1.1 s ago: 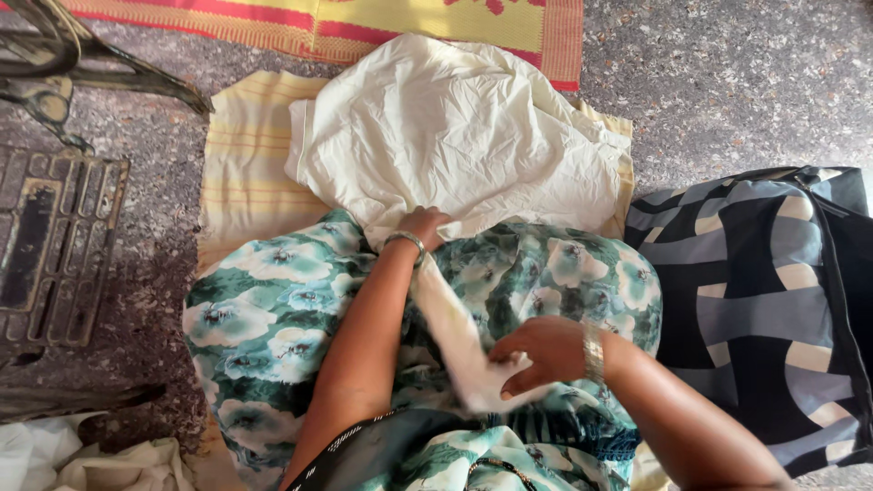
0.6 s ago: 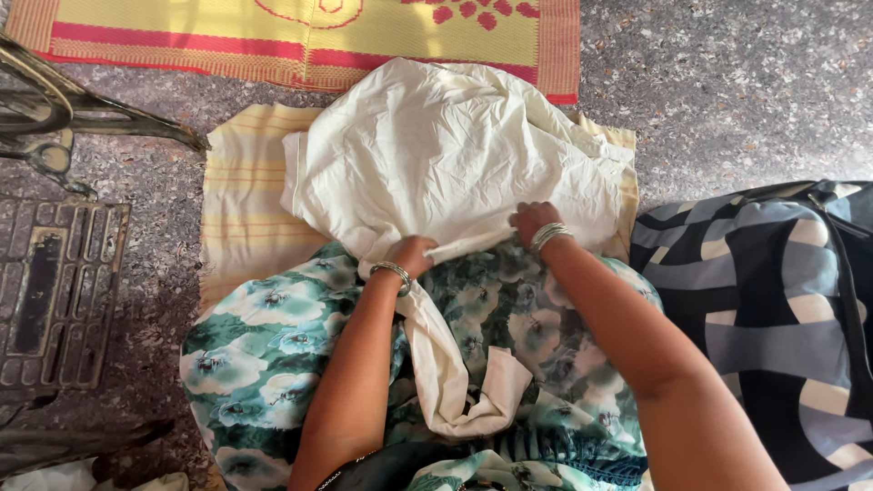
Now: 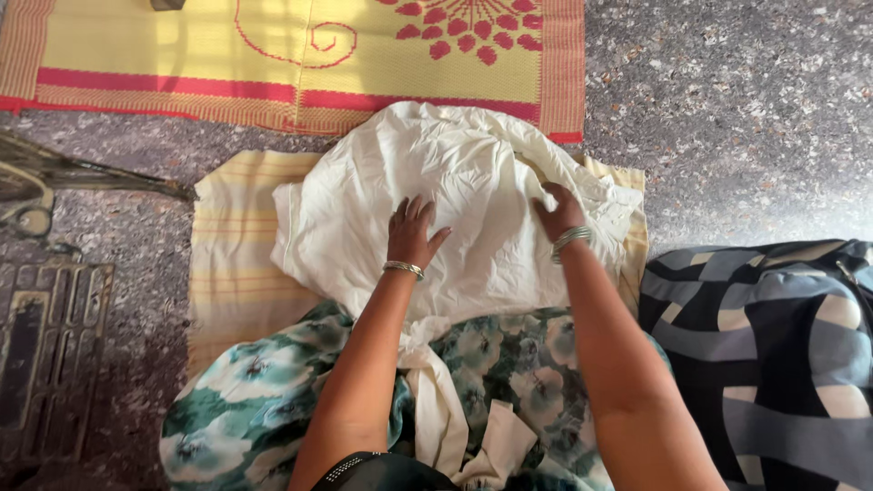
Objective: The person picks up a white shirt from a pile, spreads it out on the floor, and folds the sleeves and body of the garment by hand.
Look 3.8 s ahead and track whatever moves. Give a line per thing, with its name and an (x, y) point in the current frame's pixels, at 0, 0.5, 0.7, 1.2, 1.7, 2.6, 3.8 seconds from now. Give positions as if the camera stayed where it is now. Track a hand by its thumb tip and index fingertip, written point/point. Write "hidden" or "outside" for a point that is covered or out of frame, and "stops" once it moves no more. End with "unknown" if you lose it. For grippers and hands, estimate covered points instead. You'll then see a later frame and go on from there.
white shirt: (457, 218) (458, 219) (466, 224) (455, 245) (452, 239) (429, 282) (438, 283)
left hand: (448, 233)/(434, 212) (438, 245)/(415, 213) (443, 251)/(420, 219) (459, 259)/(436, 226) (306, 201)/(339, 183) (476, 286)/(475, 260) (469, 305)/(476, 280)
right hand: (529, 204)/(544, 184) (545, 192)/(555, 185) (530, 197)/(550, 178) (552, 230)/(578, 198) (452, 303)/(435, 279) (504, 280)/(504, 278) (592, 200)/(584, 198)

